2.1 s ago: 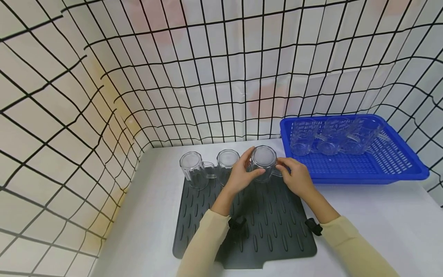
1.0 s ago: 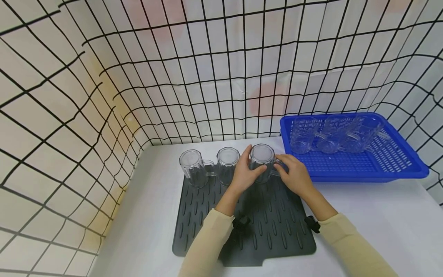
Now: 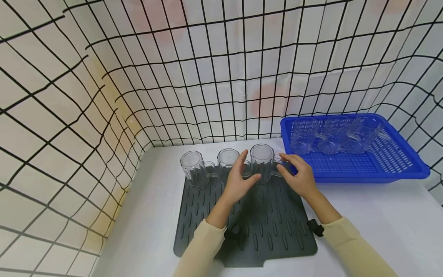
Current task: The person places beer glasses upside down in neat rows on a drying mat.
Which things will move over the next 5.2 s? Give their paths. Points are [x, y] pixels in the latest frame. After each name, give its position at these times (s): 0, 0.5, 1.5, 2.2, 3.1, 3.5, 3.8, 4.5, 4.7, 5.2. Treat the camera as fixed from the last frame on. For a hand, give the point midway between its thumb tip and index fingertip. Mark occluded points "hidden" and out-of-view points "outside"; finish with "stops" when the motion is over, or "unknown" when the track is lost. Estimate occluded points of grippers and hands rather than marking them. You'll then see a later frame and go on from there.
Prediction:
clear glass beer mug: [303, 138] [303, 138] [303, 138] [303, 138] [303, 138] [304, 139] [306, 141] [312, 143] [311, 140] [307, 137]
left hand: [255, 162] [252, 178] [217, 203] [207, 220] [207, 227] unknown
right hand: [281, 161] [292, 159] [311, 143] [321, 136] [318, 136] [318, 141] [318, 142] [325, 137] [327, 136] [323, 133]

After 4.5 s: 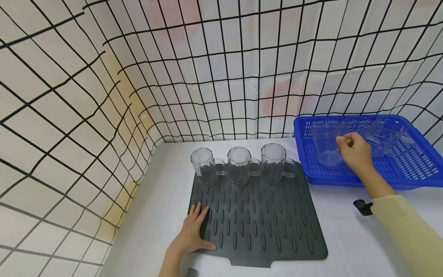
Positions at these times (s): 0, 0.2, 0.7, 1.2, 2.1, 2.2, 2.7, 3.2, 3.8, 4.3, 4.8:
clear glass beer mug: [327, 145] [327, 141] [323, 138] [318, 138] [305, 146] [302, 147] [286, 157] [272, 167] [264, 176] [256, 185] [252, 191]
right hand: [342, 139] [343, 137] [340, 134] [339, 135] [327, 143] [325, 145] [310, 155] [296, 165] [288, 174] [279, 181] [274, 187]

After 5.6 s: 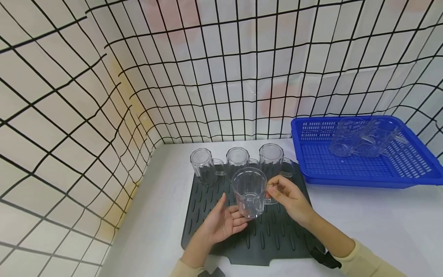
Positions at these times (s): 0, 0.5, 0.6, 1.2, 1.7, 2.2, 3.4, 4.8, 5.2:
clear glass beer mug: [249, 193] [247, 204] [246, 210] [251, 218] [249, 219] [247, 209] [243, 206] [203, 195] [200, 193]
left hand: [239, 199] [256, 199] [255, 196] [251, 193] [250, 190] [248, 192] [246, 199] [205, 188] [203, 185]
right hand: [271, 188] [269, 202] [268, 206] [276, 194] [281, 190] [282, 187] [266, 200] [219, 189] [217, 187]

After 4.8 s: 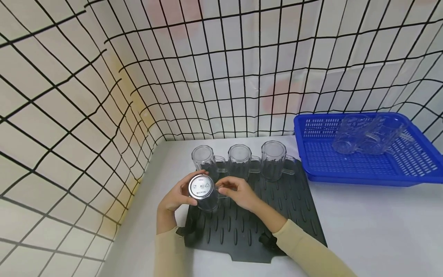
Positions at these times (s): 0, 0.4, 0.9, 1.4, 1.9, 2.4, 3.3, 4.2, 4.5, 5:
left hand: [206, 186] [204, 183] [203, 180] [195, 175] [184, 176] [179, 187] [187, 215] [203, 226] [204, 228] [206, 231]
right hand: [221, 187] [219, 185] [218, 183] [220, 178] [229, 175] [259, 170] [324, 156] [370, 139] [379, 137] [376, 138]

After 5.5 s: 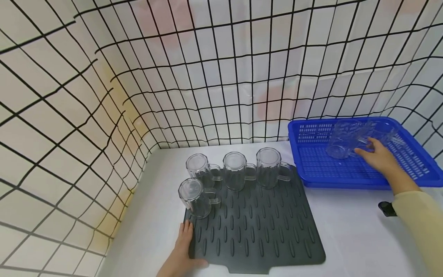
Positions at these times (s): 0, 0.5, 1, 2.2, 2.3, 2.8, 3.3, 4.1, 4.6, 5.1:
clear glass beer mug: [341, 142] [341, 142] [345, 144] [351, 144] [351, 143] [350, 137] [340, 133] [323, 135] [310, 141] [292, 151]
right hand: [366, 142] [362, 145] [360, 148] [368, 144] [367, 144] [366, 139] [359, 137] [344, 139] [332, 145] [316, 153]

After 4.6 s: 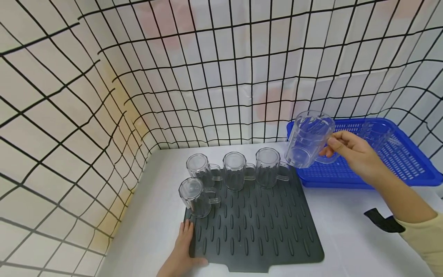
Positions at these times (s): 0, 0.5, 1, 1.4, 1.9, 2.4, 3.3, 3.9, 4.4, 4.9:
clear glass beer mug: [308, 140] [291, 150] [275, 157] [266, 164] [258, 172] [256, 178] [251, 201] [252, 215] stops
right hand: [329, 145] [314, 152] [297, 157] [288, 163] [280, 172] [278, 178] [273, 201] [276, 214] [289, 179] [283, 178]

